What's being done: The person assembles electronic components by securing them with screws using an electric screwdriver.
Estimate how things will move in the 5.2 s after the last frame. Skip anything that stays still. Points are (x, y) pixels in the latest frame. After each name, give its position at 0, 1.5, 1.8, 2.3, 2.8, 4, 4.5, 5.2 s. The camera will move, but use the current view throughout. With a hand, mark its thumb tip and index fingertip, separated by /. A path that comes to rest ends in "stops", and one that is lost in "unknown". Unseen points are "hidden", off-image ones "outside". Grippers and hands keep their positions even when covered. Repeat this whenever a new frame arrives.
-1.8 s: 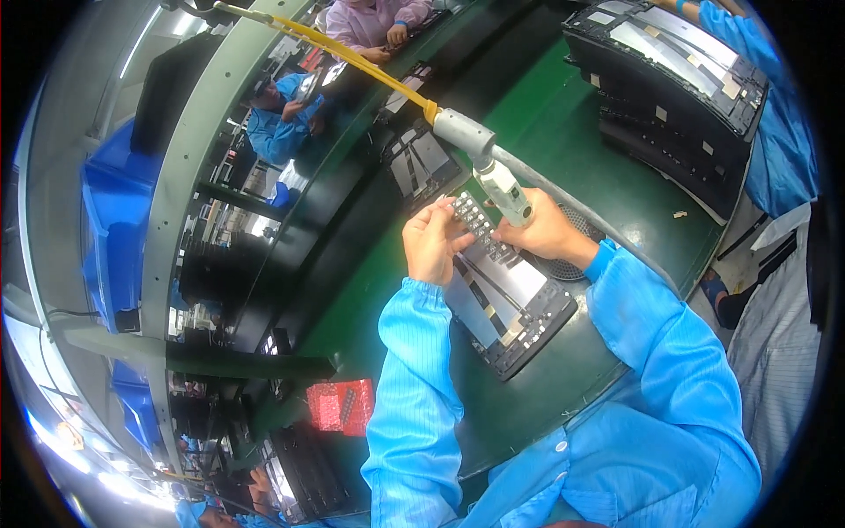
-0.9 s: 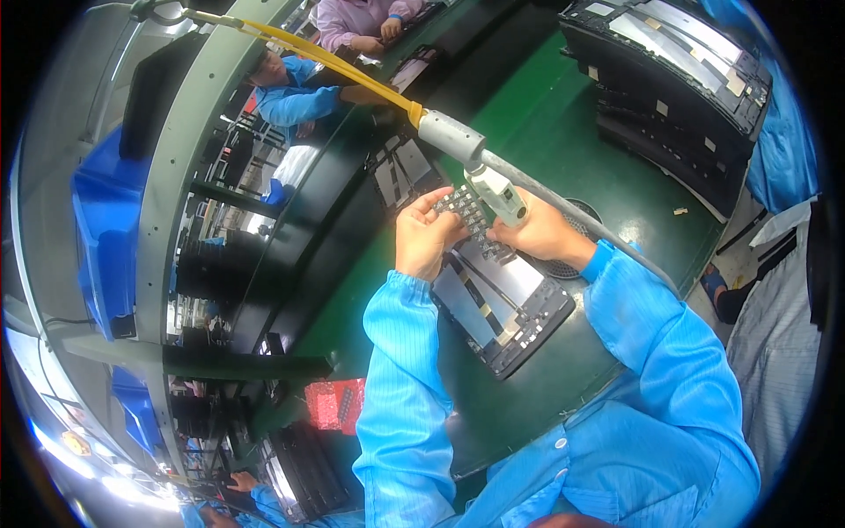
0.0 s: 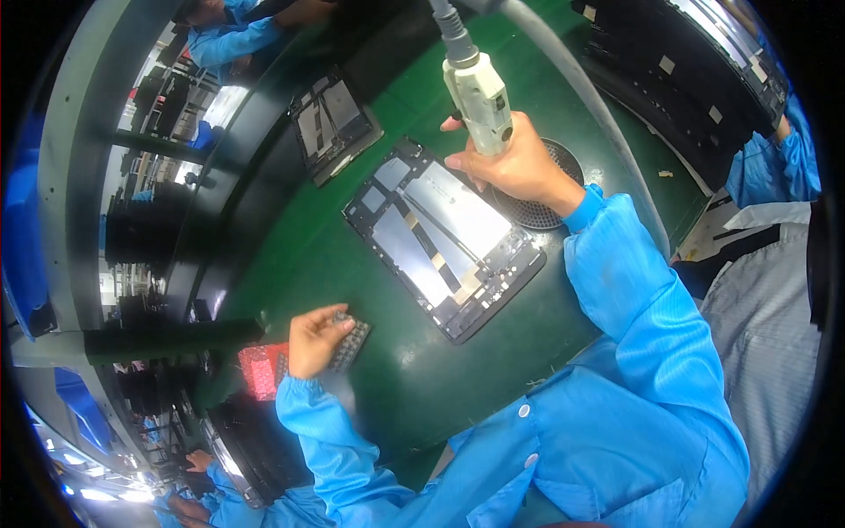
electric screwdriver: (479, 103) (403, 233) (413, 246) (412, 251) (456, 235) (426, 273) (426, 257) (558, 85)
black tablet chassis with silver panels: (333, 125) (333, 125) (333, 125) (333, 125) (333, 125) (281, 179) (275, 198) (434, 266)
strip of small metal clips: (349, 343) (328, 362) (328, 362) (328, 362) (341, 335) hidden (339, 344) (339, 344)
left hand: (351, 324)/(345, 305) (360, 320)/(352, 319) (348, 322)/(343, 319) (371, 341)/(372, 329) (344, 342)/(335, 344) (310, 210)/(309, 186) (270, 247)/(264, 230) (492, 369)/(463, 327)
right hand: (452, 165)/(445, 131) (380, 305)/(360, 265) (388, 311)/(372, 280) (388, 301)/(367, 226) (407, 298)/(395, 222) (405, 318)/(394, 275) (404, 297)/(404, 263) (498, 141)/(501, 110)

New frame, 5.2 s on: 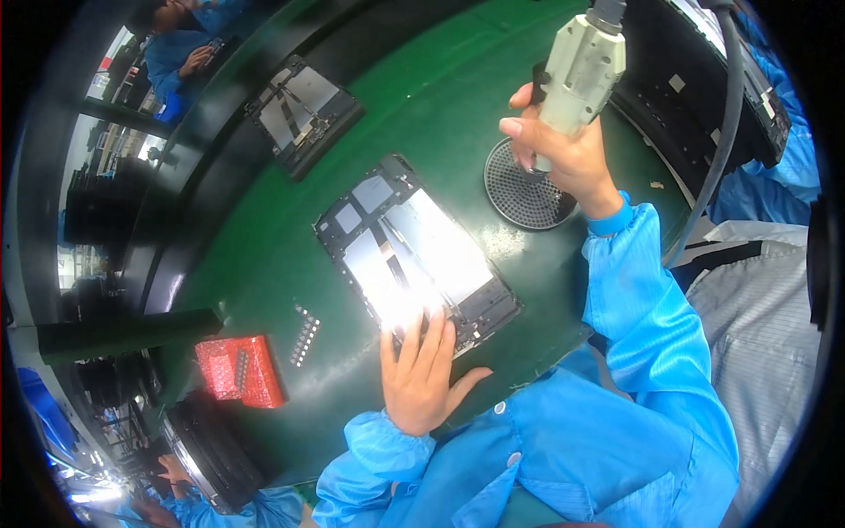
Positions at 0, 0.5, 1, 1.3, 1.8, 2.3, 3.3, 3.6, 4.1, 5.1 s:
electric screwdriver: (578, 77) (551, 89) (547, 93) (583, 83) (575, 92) (590, 100) (399, 167) (406, 180) (482, 156) (569, 80)
black tablet chassis with silver panels: (415, 256) (417, 236) (419, 227) stops
left hand: (475, 369)/(448, 324) (494, 304)/(473, 264) (394, 311)/(393, 302) (388, 319)/(384, 310) (402, 303)/(396, 299) (451, 344)/(413, 303) (471, 315)/(429, 275) (470, 318)/(430, 278) (359, 300)/(333, 281) (363, 301)/(356, 301)
right hand: (508, 125)/(512, 94) (489, 142)/(490, 111) (488, 146)/(490, 116) (507, 130)/(506, 94) (505, 133)/(499, 91) (515, 133)/(504, 87) (352, 248)/(346, 207) (362, 262)/(356, 227) (419, 242)/(401, 151) (500, 132)/(502, 90)

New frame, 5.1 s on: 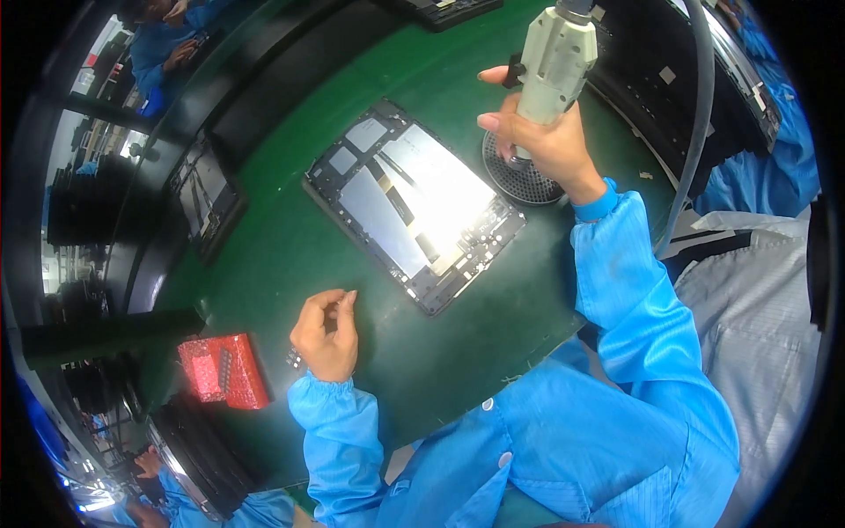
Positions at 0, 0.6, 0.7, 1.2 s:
electric screwdriver: (554, 69) (590, 85) (539, 114) (403, 177)
left hand: (345, 297)/(337, 298) (335, 287)/(329, 277) (330, 291)/(331, 279) (328, 296)/(332, 279)
right hand: (483, 121)/(485, 79) (479, 134)/(477, 78) (418, 193)/(412, 122) (349, 269)/(335, 218)

